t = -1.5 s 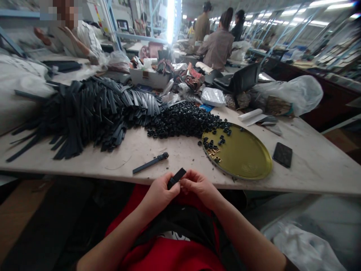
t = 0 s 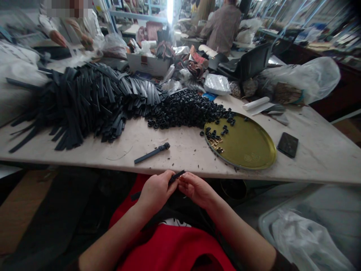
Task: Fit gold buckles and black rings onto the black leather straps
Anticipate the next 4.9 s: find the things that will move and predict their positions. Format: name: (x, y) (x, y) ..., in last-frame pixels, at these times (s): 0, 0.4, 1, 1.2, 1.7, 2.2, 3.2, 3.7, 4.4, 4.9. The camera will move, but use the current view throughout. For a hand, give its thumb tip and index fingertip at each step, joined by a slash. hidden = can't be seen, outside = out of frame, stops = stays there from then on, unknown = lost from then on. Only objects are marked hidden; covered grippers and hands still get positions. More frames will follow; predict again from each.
black leather strap: (175, 177) (175, 179) (172, 183) (175, 182) (178, 183) (180, 180) (184, 170) (180, 160) (183, 154) (177, 166)
gold buckle: (180, 179) (178, 173) (175, 180) (180, 176) (175, 185) (176, 185) (177, 170) hidden hidden hidden
black ring: hidden hidden hidden hidden hidden hidden hidden hidden (198, 140) (184, 162)
left hand: (175, 181)/(173, 182) (173, 182)/(175, 188) (176, 184)/(178, 188) (176, 186)/(178, 190) (176, 186)/(174, 192) (178, 187)/(175, 192) (182, 174)/(177, 174) (180, 161)/(178, 167) (185, 158)/(183, 163) (178, 168)/(179, 172)
right hand: (182, 176)/(182, 176) (180, 173)/(182, 170) (177, 179)/(176, 178) (181, 176)/(181, 177) (181, 177)/(180, 182) (182, 177)/(183, 184) (182, 174)/(180, 176) (214, 133)/(212, 134) (198, 142)/(201, 143) (187, 161)/(187, 163)

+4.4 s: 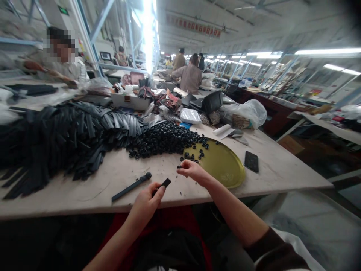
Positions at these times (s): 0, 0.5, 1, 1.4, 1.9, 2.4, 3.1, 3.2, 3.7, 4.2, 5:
black leather strap: (165, 184) (162, 195) (159, 198) (162, 196) (158, 216) (161, 222) (161, 231) (161, 232) (162, 228) (153, 202) (130, 181)
gold buckle: hidden hidden hidden (156, 198) (163, 211) (176, 214) (171, 220) (171, 221) (175, 220) (163, 199) (150, 172)
black ring: (179, 167) (168, 190) (163, 195) (160, 199) (161, 209) (163, 221) (162, 227) (162, 228) (163, 225) (155, 202) (145, 175)
left hand: (166, 187)/(166, 193) (160, 199)/(163, 203) (159, 196)/(162, 201) (155, 199)/(155, 194) (158, 215)/(155, 212) (160, 227)/(162, 222) (160, 227)/(162, 221) (160, 227)/(162, 219) (160, 230)/(160, 240) (150, 202)/(150, 211) (101, 186)/(103, 186)
right hand: (179, 169)/(182, 169) (168, 191)/(169, 192) (162, 192)/(161, 192) (164, 189)/(160, 195) (160, 215)/(162, 217) (163, 219)/(163, 216) (162, 221)/(161, 221) (163, 220)/(162, 220) (164, 222)/(162, 220) (151, 199)/(148, 200) (146, 169)/(144, 172)

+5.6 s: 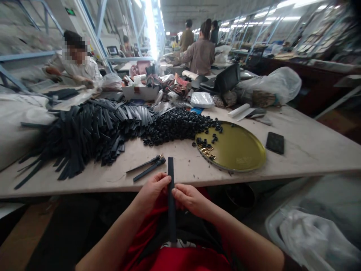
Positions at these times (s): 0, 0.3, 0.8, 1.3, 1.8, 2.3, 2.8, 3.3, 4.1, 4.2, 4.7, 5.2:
black leather strap: (171, 197) (170, 191) (168, 183) (169, 169) (179, 183) (176, 170) (179, 165) (177, 181) (177, 185) (178, 182) (178, 181) (177, 190)
black ring: hidden hidden (187, 145) (174, 163) (176, 185) hidden hidden hidden hidden hidden hidden hidden
gold buckle: hidden hidden hidden hidden hidden (202, 148) (194, 151) (183, 175) (175, 188) (176, 186) (175, 186) (176, 197)
left hand: (172, 176)/(169, 179) (174, 170)/(170, 174) (168, 165)/(168, 166) (169, 170)/(170, 177) (177, 188)/(178, 180) (175, 175)/(174, 178) (178, 168)/(178, 175) (176, 185)/(179, 190) (176, 190)/(175, 197) (176, 188)/(175, 195) (176, 189)/(177, 190) (176, 195)/(174, 203)
right hand: (174, 189)/(172, 196) (201, 148)/(200, 149) (188, 147)/(189, 147) (176, 163)/(174, 162) (177, 185)/(177, 182) (205, 149)/(205, 148) (195, 151)/(194, 150) (183, 175)/(183, 172) (179, 182)/(180, 186) (179, 181)/(180, 184) (175, 185)/(176, 186) (176, 190)/(177, 194)

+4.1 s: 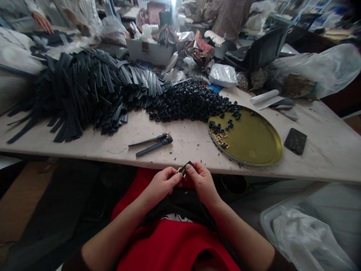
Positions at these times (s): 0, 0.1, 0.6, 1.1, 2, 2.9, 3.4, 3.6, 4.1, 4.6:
black leather strap: (184, 169) (185, 166) (185, 164) (183, 173) (184, 183) (191, 178) (188, 156) (189, 155) (185, 163) (181, 177)
gold buckle: (182, 172) (183, 170) (181, 169) (181, 181) (179, 191) (181, 177) hidden hidden hidden (175, 178)
black ring: hidden hidden hidden hidden hidden hidden hidden (217, 125) (192, 158) (182, 176)
left hand: (183, 174)/(180, 180) (183, 172)/(180, 178) (183, 173)/(182, 173) (181, 178)/(178, 186) (180, 188)/(177, 197) (189, 181)/(187, 175) (189, 157)/(184, 167) (189, 156)/(184, 165) (185, 164)/(183, 173) (178, 181)/(180, 173)
right hand: (187, 167)/(186, 171) (187, 165)/(187, 168) (182, 168)/(182, 169) (182, 173)/(182, 177) (181, 187)/(181, 189) (188, 184)/(185, 184) (221, 128)/(220, 129) (216, 128)/(216, 129) (193, 158)/(192, 156) (184, 176)/(182, 173)

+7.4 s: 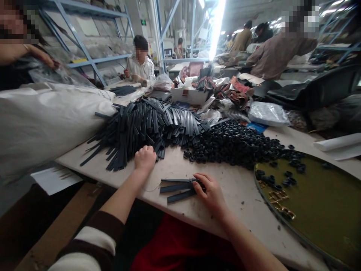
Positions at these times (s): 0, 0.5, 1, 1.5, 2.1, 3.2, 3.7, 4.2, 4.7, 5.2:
black leather strap: hidden hidden (223, 254) (211, 258) (220, 224) (242, 234) (249, 199) (239, 191) (251, 233) (242, 221)
black ring: hidden hidden hidden hidden (264, 171) hidden (261, 203) (249, 190) (261, 232) hidden
left hand: (155, 153)/(152, 151) (154, 156)/(154, 156) outside/(207, 263) (221, 223)/(216, 225) (229, 209)/(223, 212) (244, 246)/(240, 251) (251, 205)/(249, 215) (241, 198)/(240, 209) (251, 240)/(249, 232) (245, 233)/(234, 238)
right hand: (196, 183)/(193, 176) (212, 191)/(209, 184) (212, 251)/(211, 251) (255, 230)/(247, 230) (266, 175)/(267, 173) (281, 203)/(276, 200) (269, 202)/(266, 206) (257, 193)/(253, 194) (262, 242)/(255, 229) (296, 204)/(291, 201)

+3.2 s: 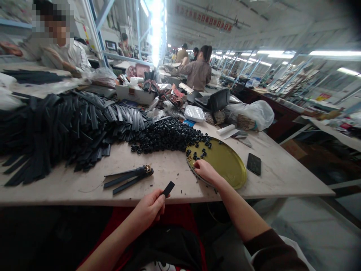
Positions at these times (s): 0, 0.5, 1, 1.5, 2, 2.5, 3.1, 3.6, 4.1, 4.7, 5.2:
black leather strap: (168, 190) (173, 167) (169, 165) (172, 186) (167, 182) (176, 170) (168, 165) (169, 182) (172, 191) (170, 185) (171, 194)
black ring: hidden (181, 168) (174, 163) (177, 183) hidden hidden hidden hidden hidden hidden hidden
gold buckle: hidden hidden hidden hidden (201, 169) (194, 161) (174, 167) (177, 176) (166, 198) (165, 193) (160, 198)
left hand: (167, 195)/(167, 202) (172, 170)/(174, 178) (169, 169)/(170, 177) (170, 189)/(173, 188) (166, 186)/(164, 196) (174, 174)/(173, 182) (170, 171)/(169, 175) (167, 185)/(170, 191) (167, 198)/(165, 206) (165, 192)/(163, 200) (169, 200)/(161, 208)
right hand: (197, 169)/(195, 168) (183, 166)/(184, 170) (177, 163)/(178, 165) (175, 187)/(175, 184) (201, 165)/(200, 165) (196, 163)/(196, 163) (175, 169)/(170, 167) (179, 175)/(178, 174) (169, 199)/(170, 195) (169, 187)/(170, 190) (167, 198)/(169, 199)

